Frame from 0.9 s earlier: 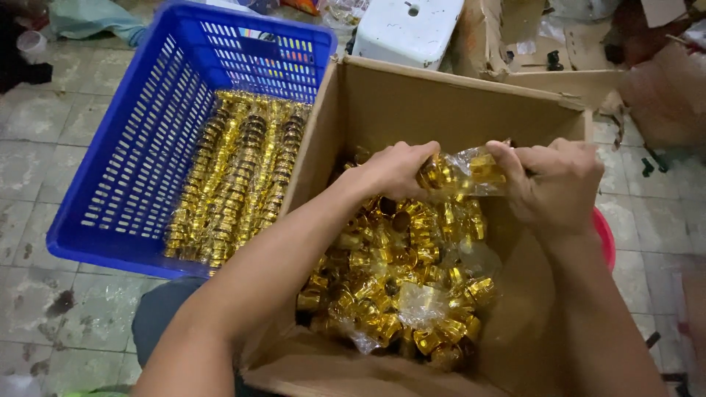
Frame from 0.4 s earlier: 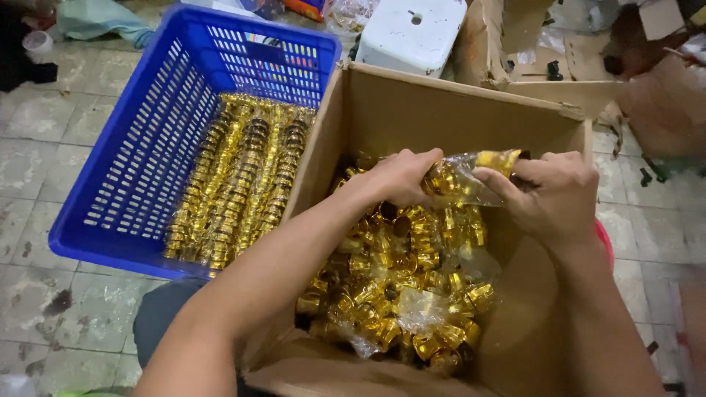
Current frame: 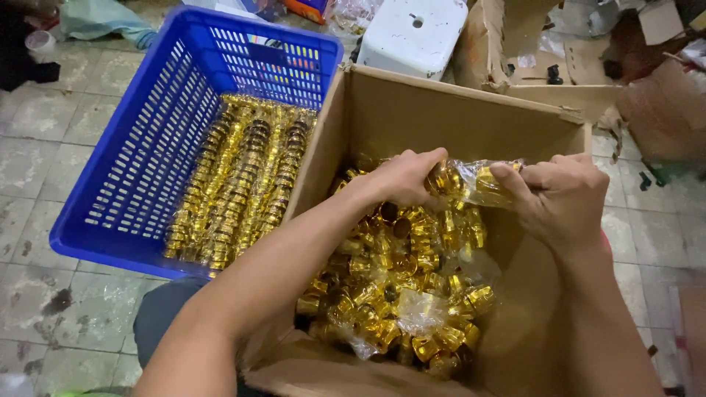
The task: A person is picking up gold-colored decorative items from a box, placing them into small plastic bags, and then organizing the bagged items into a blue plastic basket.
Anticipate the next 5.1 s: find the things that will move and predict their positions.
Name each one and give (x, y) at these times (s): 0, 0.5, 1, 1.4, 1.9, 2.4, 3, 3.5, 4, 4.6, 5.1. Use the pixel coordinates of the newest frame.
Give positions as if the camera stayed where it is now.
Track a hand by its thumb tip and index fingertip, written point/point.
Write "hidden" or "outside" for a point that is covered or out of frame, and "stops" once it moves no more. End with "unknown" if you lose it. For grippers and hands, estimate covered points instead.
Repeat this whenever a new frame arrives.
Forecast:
clear plastic bag of gold caps: (466, 182) (467, 188) (471, 192) (481, 193) (495, 185) (485, 165) (486, 163) (475, 111) (480, 123) (464, 123) (453, 142)
gold decorative cap: (496, 176) (489, 186) (484, 191) (479, 193) (479, 190) (469, 171) (469, 169) (462, 110) (457, 127) (442, 124) (442, 140)
gold decorative cap: hidden hidden hidden hidden hidden hidden hidden hidden hidden (590, 104) (498, 143)
left hand: (447, 211)/(441, 176) (442, 222)/(447, 189) (451, 222)/(466, 181) (447, 226)/(466, 185) (464, 223)/(476, 171) (455, 208)/(479, 160) (453, 206)/(471, 162) (472, 154)/(456, 97) (467, 161)/(455, 115) (441, 157)/(434, 119) (440, 172)/(440, 131)
right hand: (496, 167)/(528, 201) (500, 160)/(517, 184) (491, 175)/(505, 188) (533, 152)/(509, 178) (542, 147)/(543, 142) (489, 181)/(491, 173) (521, 158)/(505, 162) (438, 242)/(431, 252) (414, 299)/(419, 289) (610, 103)/(599, 151) (499, 155)/(509, 176)

